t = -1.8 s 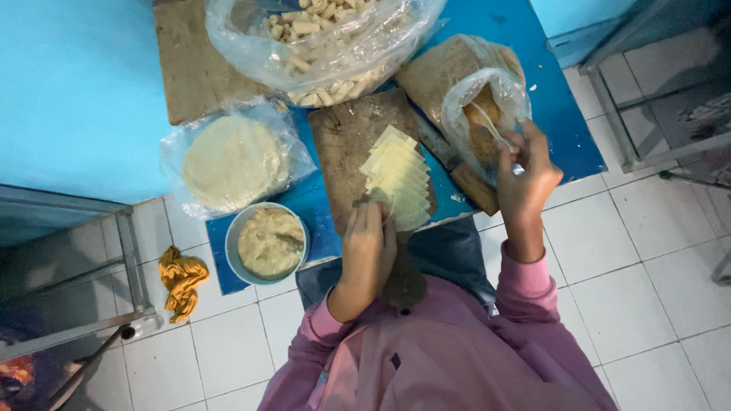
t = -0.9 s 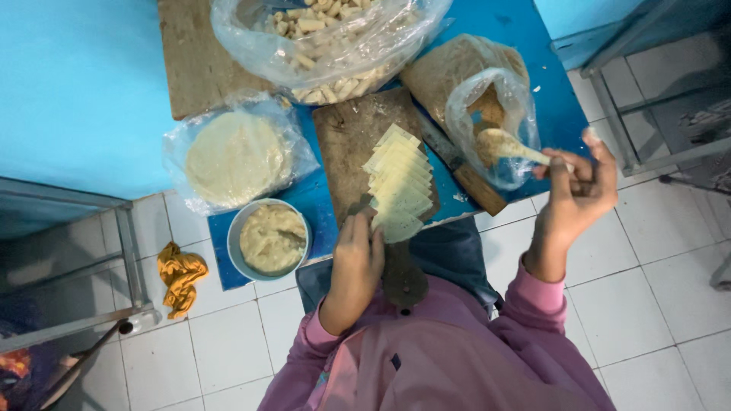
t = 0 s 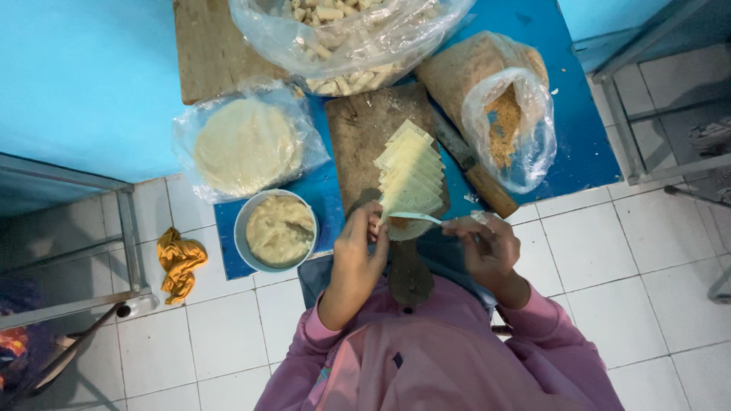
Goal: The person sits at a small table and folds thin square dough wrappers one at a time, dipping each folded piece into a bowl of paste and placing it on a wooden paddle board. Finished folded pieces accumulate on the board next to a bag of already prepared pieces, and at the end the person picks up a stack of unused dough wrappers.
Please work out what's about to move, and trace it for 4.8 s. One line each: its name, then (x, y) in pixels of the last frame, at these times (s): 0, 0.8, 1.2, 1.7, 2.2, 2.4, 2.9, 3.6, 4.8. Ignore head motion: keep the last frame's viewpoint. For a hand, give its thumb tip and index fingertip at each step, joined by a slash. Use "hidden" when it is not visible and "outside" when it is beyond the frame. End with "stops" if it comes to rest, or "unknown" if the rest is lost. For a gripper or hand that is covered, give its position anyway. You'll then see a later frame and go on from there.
pale plastic spoon: (420, 218) (482, 180) (515, 161) stops
thin dough wrapper: (407, 225) (406, 223) (410, 223) (412, 222) (403, 215) (406, 220) (406, 219) (397, 211) (386, 195)
left hand: (384, 227)/(380, 206) (384, 226)/(379, 206) (391, 225)/(390, 214) (398, 234)/(400, 220) (398, 236)/(402, 220) (397, 236)/(399, 222) (399, 233)/(398, 224) (397, 232)/(398, 220) (381, 212)/(383, 202)
right hand: (462, 228)/(478, 212) (537, 190)/(561, 176) (473, 201)/(487, 189) (424, 231)/(443, 209) (405, 232)/(413, 217) (416, 242)/(417, 220) (416, 235)/(419, 216) (413, 228)/(409, 208) (396, 208)/(391, 192)

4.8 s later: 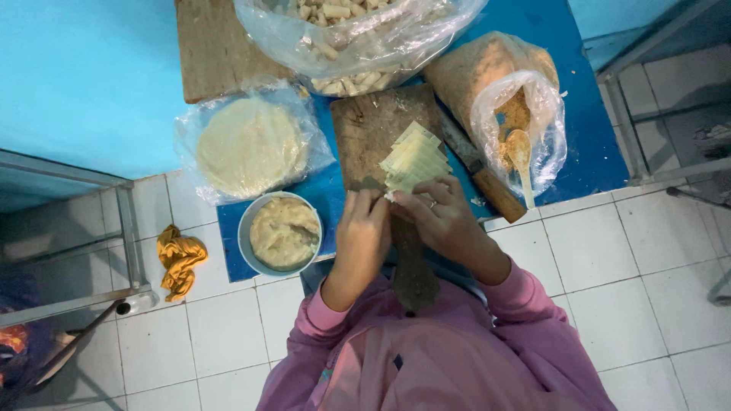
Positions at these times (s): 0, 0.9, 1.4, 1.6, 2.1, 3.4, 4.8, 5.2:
pale plastic spoon: (522, 164) (522, 164) (522, 164) (521, 163) (518, 161) (519, 172) (553, 151) (522, 159)
thin dough wrapper: (391, 196) (416, 207) hidden hidden hidden hidden hidden hidden
thin dough wrapper: hidden hidden (420, 204) (420, 204) (420, 204) (409, 222) stops
left hand: (385, 214)/(387, 203) (404, 216)/(387, 183) (401, 207)/(385, 180) (401, 207)/(382, 184) (399, 203)/(387, 189) (387, 219)/(382, 208) (394, 220)/(390, 211) (391, 227)/(397, 216)
right hand: (401, 210)/(396, 194) (418, 212)/(400, 163) (500, 62)/outside (508, 139)/(530, 108) (529, 168)/(548, 146) (557, 176)/(583, 158) (568, 164)/(608, 151) (429, 224)/(439, 198)

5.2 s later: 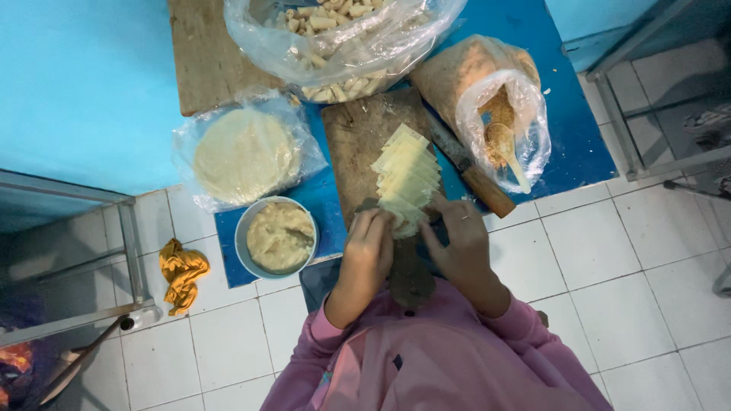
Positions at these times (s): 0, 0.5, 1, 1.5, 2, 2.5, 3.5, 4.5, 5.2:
thin dough wrapper: (407, 219) (404, 214) (399, 210) (400, 214) (398, 209) (393, 207) (388, 195) (401, 206) hidden
left hand: (387, 228)/(391, 217) (394, 232)/(396, 216) (396, 231)/(397, 216) (397, 237)/(396, 222) (388, 225)/(393, 215) (394, 229)/(396, 216) (386, 217)/(388, 208) (406, 216)/(388, 183) (395, 207)/(381, 184)
right hand: (423, 223)/(432, 197) (416, 219)/(434, 186) (406, 236)/(410, 210) (411, 224)/(412, 205) (409, 218)/(412, 185) (408, 225)/(407, 204) (405, 209)/(399, 194) (416, 216)/(411, 167) (482, 123)/(515, 77)

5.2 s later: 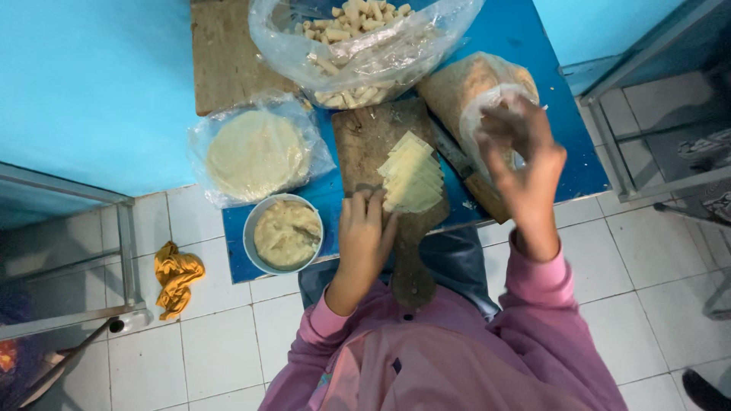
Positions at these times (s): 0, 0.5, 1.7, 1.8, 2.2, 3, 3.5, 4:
pale plastic spoon: (508, 166) (508, 164) (473, 192) (445, 204) (421, 216) (509, 168) stops
thin dough wrapper: (413, 199) (413, 199) (404, 217) (402, 218) (404, 220) (409, 217) (409, 218) (403, 211)
left hand: (397, 214)/(385, 190) (394, 207)/(389, 202) (383, 228)/(382, 206) (383, 227)/(381, 207) (380, 222)/(375, 201) (392, 226)/(394, 215) stops
right hand: (484, 134)/(516, 93) (513, 176)/(533, 153) (496, 201)/(514, 176) (468, 205)/(480, 185) (445, 231)/(449, 227) (472, 199)/(488, 181) (427, 221)/(446, 187) (410, 225)/(424, 206)

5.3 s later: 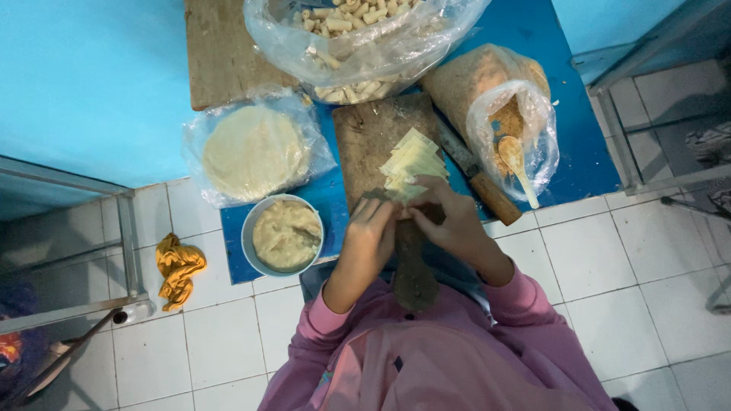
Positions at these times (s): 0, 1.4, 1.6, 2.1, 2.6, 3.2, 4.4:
thin dough wrapper: (404, 203) (397, 195) (397, 191) (401, 183) (422, 209) hidden hidden
thin dough wrapper: hidden hidden hidden hidden hidden (414, 188) (406, 212)
left hand: (393, 217)/(398, 207) (393, 208)/(394, 198) (391, 206)/(392, 197) (393, 199)/(386, 179) (403, 211)/(385, 180) (400, 198)/(387, 179) (387, 219)/(383, 205)
right hand: (412, 213)/(415, 183) (409, 208)/(405, 186) (410, 204)/(405, 186) (416, 191)/(422, 174) (433, 218)/(413, 173) (514, 149)/(535, 130) (537, 161)/(555, 145)

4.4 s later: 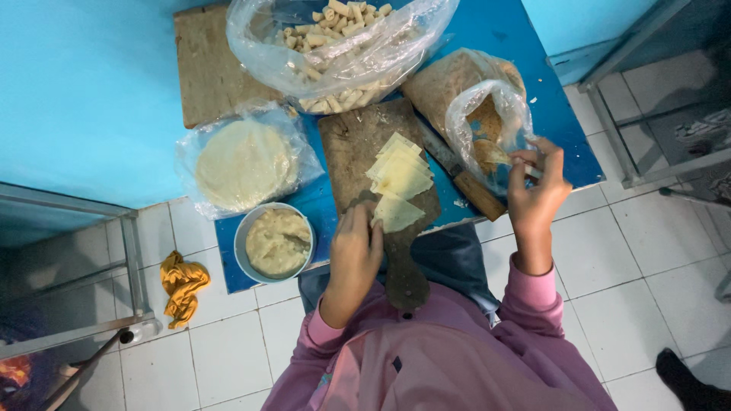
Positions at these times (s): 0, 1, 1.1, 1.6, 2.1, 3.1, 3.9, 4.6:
pale plastic spoon: (513, 161) (412, 211) (411, 216) (501, 177) stops
left hand: (378, 222)/(374, 209) (375, 220)/(370, 206) (376, 219)/(371, 203) (386, 220)/(380, 205) (389, 228)/(391, 217) (392, 230)/(393, 217) (393, 240)/(391, 222) (387, 222)/(389, 212)
right hand: (521, 158)/(536, 141) (435, 219)/(446, 209) (434, 226)/(441, 221) (518, 188)/(542, 180) (421, 226)/(431, 198) (408, 223)/(423, 196) (409, 235)/(400, 215) (403, 215)/(400, 186)

